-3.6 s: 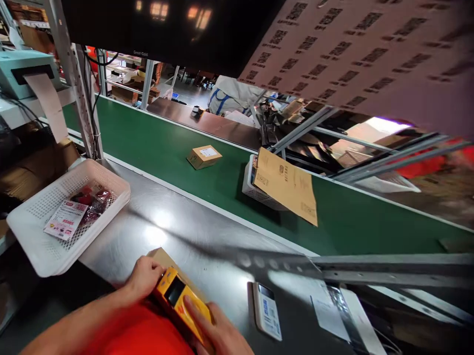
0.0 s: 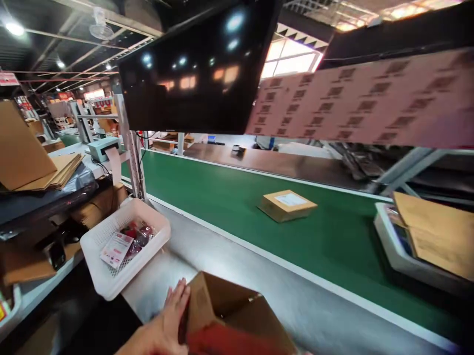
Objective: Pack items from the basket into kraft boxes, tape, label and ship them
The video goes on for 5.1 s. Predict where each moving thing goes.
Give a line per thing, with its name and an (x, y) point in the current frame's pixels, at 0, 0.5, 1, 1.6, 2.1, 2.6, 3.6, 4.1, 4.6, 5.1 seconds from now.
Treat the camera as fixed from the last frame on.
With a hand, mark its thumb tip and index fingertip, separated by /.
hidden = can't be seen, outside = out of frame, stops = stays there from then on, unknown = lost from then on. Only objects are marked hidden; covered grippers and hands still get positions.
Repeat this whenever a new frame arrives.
small kraft box: (233, 316) (184, 297) (184, 297) (193, 312) (195, 308) (202, 329) (214, 340) (183, 304) (193, 278) (193, 278)
pink and white printed card: (116, 249) (112, 250) (147, 245) (208, 319) hidden hidden hidden hidden hidden hidden
clear packet of dark red items: (139, 236) (139, 236) (139, 236) (139, 237) (133, 250) (130, 248) (203, 325) stops
clear packet with black item: hidden hidden hidden hidden hidden hidden (131, 251) (131, 251) (129, 253) (206, 278)
packet with yellow and red items: hidden hidden hidden hidden hidden hidden (111, 245) (112, 247) (113, 247) (155, 260)
left hand: outside/(188, 287) (141, 250)/(141, 242) (127, 244)/(138, 241) (128, 257)/(149, 236) (122, 267)/(140, 247) (125, 249)/(132, 246) (199, 317)/(207, 316) (111, 249)/(122, 235) (112, 248)/(120, 243) (160, 256)/(155, 257)

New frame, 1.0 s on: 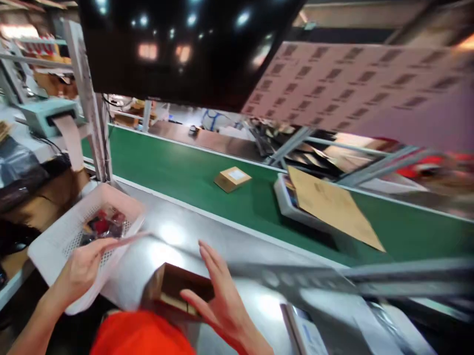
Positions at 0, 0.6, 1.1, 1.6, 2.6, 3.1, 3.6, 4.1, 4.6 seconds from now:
small kraft box: (178, 291) (175, 292) (173, 285) (183, 302) (193, 308) (167, 290) (174, 261) (174, 261) (189, 307)
pink and white printed card: (126, 241) (190, 295) hidden hidden hidden hidden hidden hidden hidden
clear packet of dark red items: (104, 224) (113, 230) (107, 247) (103, 246) (190, 306) stops
clear packet with black item: hidden hidden hidden hidden (106, 251) (106, 251) (103, 252) (198, 270) (204, 326)
packet with yellow and red items: hidden hidden hidden hidden (79, 253) (79, 250) (80, 247) (139, 260) (195, 312)
left hand: (105, 254)/(118, 246) (102, 255)/(124, 227) (95, 269)/(114, 239) (98, 248)/(106, 242) (184, 300)/(191, 295) (78, 253)/(90, 232) (79, 249)/(89, 240) (147, 257)/(139, 257) (171, 284)/(169, 267)
right hand: (192, 288)/(197, 257) (219, 297)/(205, 294) (205, 280)/(191, 264) (202, 287)/(193, 273) (201, 287)/(195, 290) (160, 267)/(155, 257) (87, 249)/(89, 245) (196, 272)/(188, 262) (211, 341)/(222, 317)

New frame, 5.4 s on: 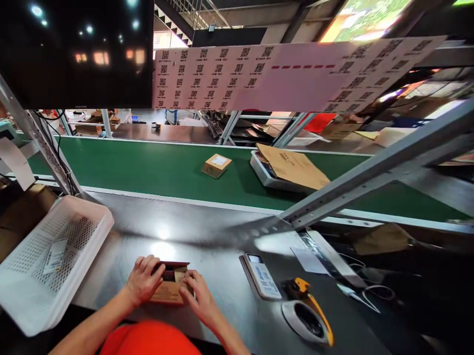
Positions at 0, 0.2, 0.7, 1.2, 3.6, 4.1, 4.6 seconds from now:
small kraft box: (169, 283) (167, 282) (153, 276) (160, 280) (170, 286) (166, 296) (152, 283)
yellow tape dispenser: (305, 312) (305, 312) (305, 312) (305, 312) (231, 278) (175, 285) (170, 287)
left hand: (158, 275)/(161, 265) (155, 282)/(154, 263) (145, 296)/(144, 294) (155, 311)/(156, 298) (140, 301)/(157, 267) (150, 289)/(153, 263) (151, 269)/(152, 282)
right hand: (182, 285)/(179, 283) (182, 292)/(179, 282) (160, 276)/(156, 272) unknown

